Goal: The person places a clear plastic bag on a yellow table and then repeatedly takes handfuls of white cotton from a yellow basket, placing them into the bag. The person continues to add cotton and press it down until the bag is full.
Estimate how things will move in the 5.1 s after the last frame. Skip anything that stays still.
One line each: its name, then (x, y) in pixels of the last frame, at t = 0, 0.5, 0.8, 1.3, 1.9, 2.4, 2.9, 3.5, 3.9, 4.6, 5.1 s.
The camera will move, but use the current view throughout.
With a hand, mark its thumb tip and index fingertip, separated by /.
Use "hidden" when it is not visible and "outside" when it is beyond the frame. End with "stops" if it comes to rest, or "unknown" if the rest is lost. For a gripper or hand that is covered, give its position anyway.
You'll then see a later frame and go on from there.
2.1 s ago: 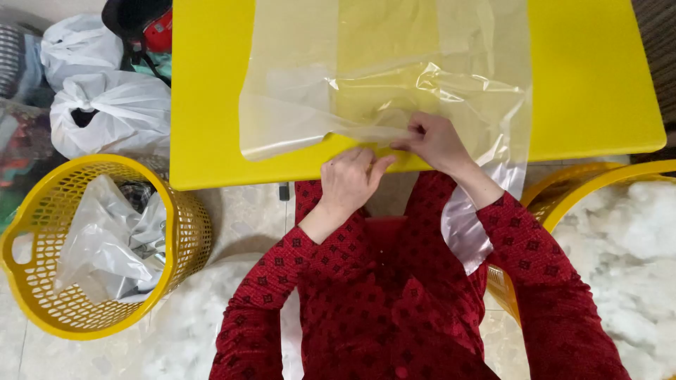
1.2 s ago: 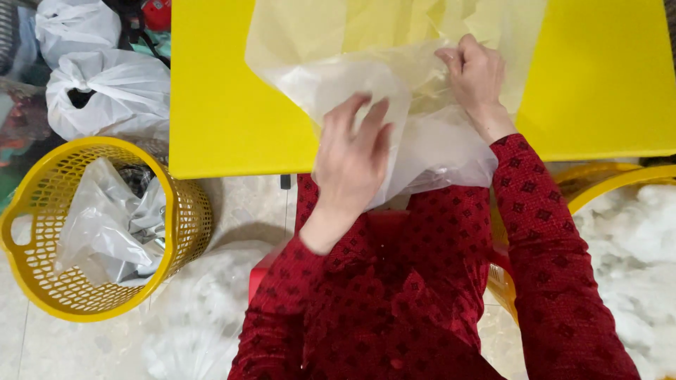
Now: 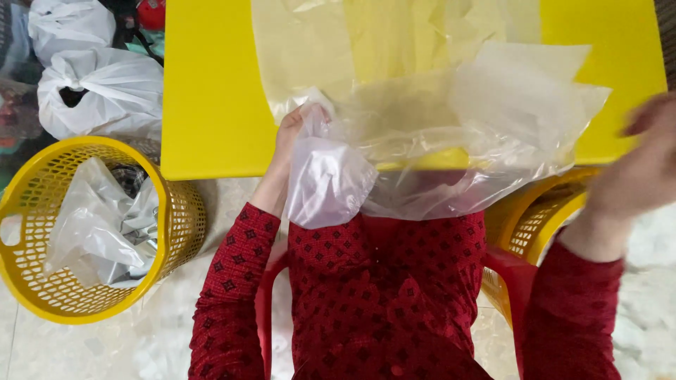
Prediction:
clear plastic bag: (412, 106) (426, 88) (410, 76) (402, 79) (412, 90) (413, 94) (448, 99) (472, 98) (458, 92) (441, 101) (423, 125)
left hand: (320, 107)/(325, 117) (294, 86)/(287, 65) (481, 143)/(474, 112) (427, 41)/(436, 57) (466, 70)/(460, 64) (327, 131)/(334, 96) (321, 123)/(295, 85) (312, 131)/(304, 114) (316, 116)/(297, 84) (309, 82)/(314, 84) (269, 99)/(247, 65)
right hand: (584, 137)/(613, 116) (503, 139)/(551, 85) (488, 128)/(547, 77) (574, 140)/(582, 134) (459, 124)/(485, 72) (546, 74)/(537, 69) (538, 80)/(599, 41) (466, 50)/(468, 55) (425, 43)/(450, 62) (525, 135)/(530, 115) (623, 91)/(611, 84)

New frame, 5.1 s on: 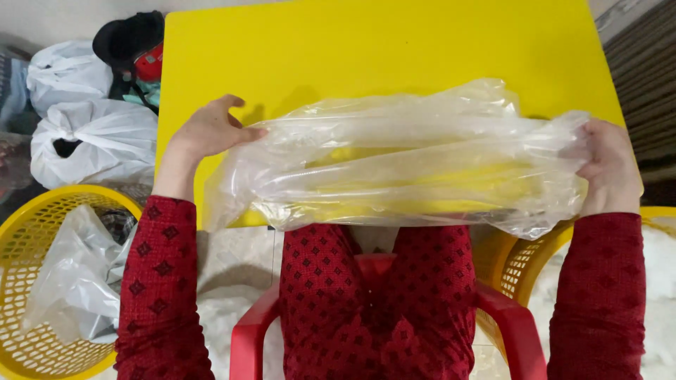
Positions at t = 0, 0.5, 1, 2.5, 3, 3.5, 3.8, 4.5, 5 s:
clear plastic bag: (407, 158) (418, 176) (410, 179) (423, 153) (430, 150) (427, 155) (418, 143) (423, 127) (429, 118)
left hand: (259, 135)/(239, 104) (454, 119)/(439, 114) (464, 27)/(455, 24) (357, 200)/(338, 196) (306, 177)/(302, 168) (289, 165)/(245, 121) (332, 108)/(300, 61) (393, 134)/(402, 103) (400, 138)/(399, 135)
right hand: (587, 126)/(576, 120) (619, 151)/(652, 134) (472, 314)/(458, 304) (393, 104)/(398, 89) (368, 102)/(355, 92) (399, 19)/(405, 29) (379, 66)/(383, 31) (448, 123)/(440, 99) (465, 90)/(468, 72)

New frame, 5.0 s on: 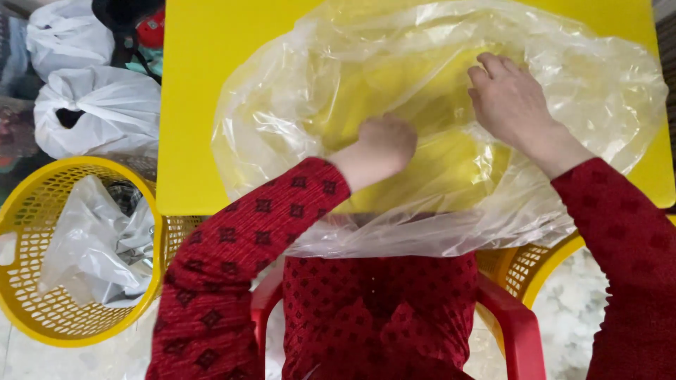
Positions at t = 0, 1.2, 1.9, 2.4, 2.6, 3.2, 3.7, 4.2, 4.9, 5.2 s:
clear plastic bag: (433, 125) (437, 132) (433, 121) (431, 143) (439, 148) (426, 136) (430, 136) (445, 142) (574, 190) (602, 188)
left hand: (401, 145)/(401, 142) (348, 185)/(402, 133) (381, 120)/(392, 70) (366, 151)/(379, 101) (329, 210)/(365, 142) (373, 152)/(391, 88) (373, 160)/(394, 86) (390, 150)/(402, 86) (508, 212)/(574, 193) (523, 217)/(588, 208)
right hand: (472, 97)/(477, 77) (511, 126)/(511, 109) (446, 151)/(469, 104) (474, 155)/(495, 121) (471, 172)/(502, 118) (453, 111)/(465, 78) (440, 168)/(471, 120) (534, 185)/(563, 129) (669, 357)/outside (667, 351)/outside

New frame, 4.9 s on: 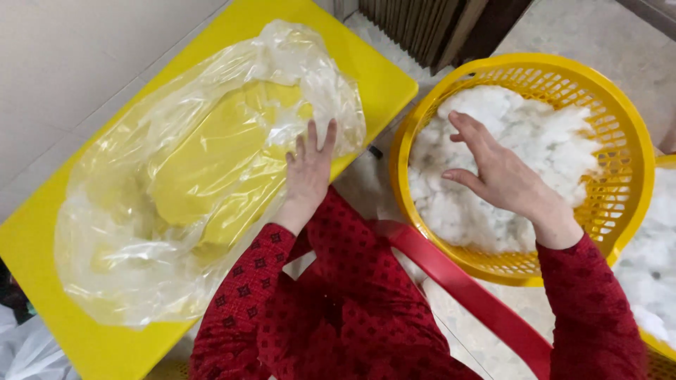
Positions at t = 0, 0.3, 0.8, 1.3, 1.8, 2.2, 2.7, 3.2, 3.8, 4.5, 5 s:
clear plastic bag: (211, 174) (218, 160) (218, 160) (190, 208) (171, 204) (218, 193) (217, 180) stops
handful of white cotton: hidden hidden hidden hidden hidden hidden hidden (451, 180) (470, 194) (548, 157) (607, 154)
left hand: (318, 169)/(331, 121) (326, 163)/(344, 124) (405, 151)/(410, 123) (341, 201)/(344, 173) (243, 234)/(222, 205) (244, 237)/(210, 213) (454, 220)/(459, 200) (443, 209)/(446, 190) (442, 219)/(451, 196) (514, 184)/(524, 132) (465, 164)/(469, 150)
right hand: (445, 178)/(451, 115) (454, 170)/(469, 112) (435, 176)/(446, 129) (373, 76)/(380, 62) (301, 105)/(284, 93) (269, 178)/(254, 150) (551, 170)/(590, 143) (442, 141)/(448, 113) (492, 206)/(510, 178) (564, 191)/(579, 151) (633, 189)/(645, 160)

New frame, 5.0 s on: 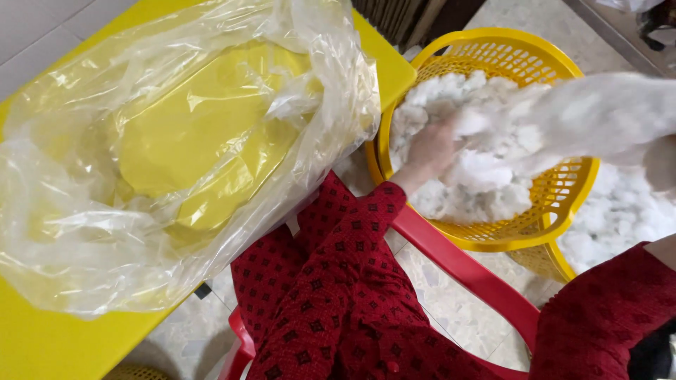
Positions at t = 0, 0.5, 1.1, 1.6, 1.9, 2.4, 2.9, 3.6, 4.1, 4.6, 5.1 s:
handful of white cotton: (576, 121) (543, 125) (411, 45) (210, 98) (188, 97) (168, 150) (182, 137) (206, 141) (206, 147) (202, 141) (202, 159)
left hand: (449, 136)/(452, 122) (311, 133)/(293, 92) (342, 139)/(314, 85) outside (130, 183)/(20, 163) (45, 190)/(37, 181) outside (52, 172)/(48, 167) (178, 147)/(178, 135) (200, 186)/(146, 124) (153, 153)/(124, 128)
right hand: (596, 151)/(606, 126) (568, 135)/(574, 116) (414, 63)/(411, 41) (230, 94)/(237, 74) (205, 127)/(187, 87) (204, 144)/(183, 124) (248, 104)/(222, 87) (259, 104)/(237, 81) (243, 135)/(230, 117) (238, 173)/(212, 123) (172, 176)/(142, 126)

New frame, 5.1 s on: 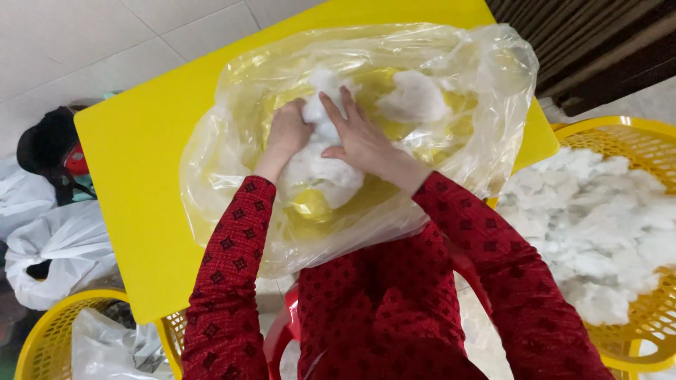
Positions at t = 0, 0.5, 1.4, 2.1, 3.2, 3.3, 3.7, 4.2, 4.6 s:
handful of white cotton: hidden hidden hidden (606, 222) (663, 267) outside (615, 130) (368, 97) (312, 74)
left hand: (313, 125)/(301, 96) (264, 122)/(264, 121) (285, 136)/(267, 101) (488, 257)/(495, 247) (643, 239)/(656, 216) (641, 209)/(645, 190) (537, 92)/(558, 83) (283, 76)/(286, 55) (295, 58)/(298, 53)
right hand: (328, 152)/(326, 102) (396, 104)/(394, 100) (448, 162)/(445, 122) (581, 237)/(600, 207) outside outside (570, 147)/(652, 108) (423, 92)/(436, 91) (358, 148)/(382, 83)

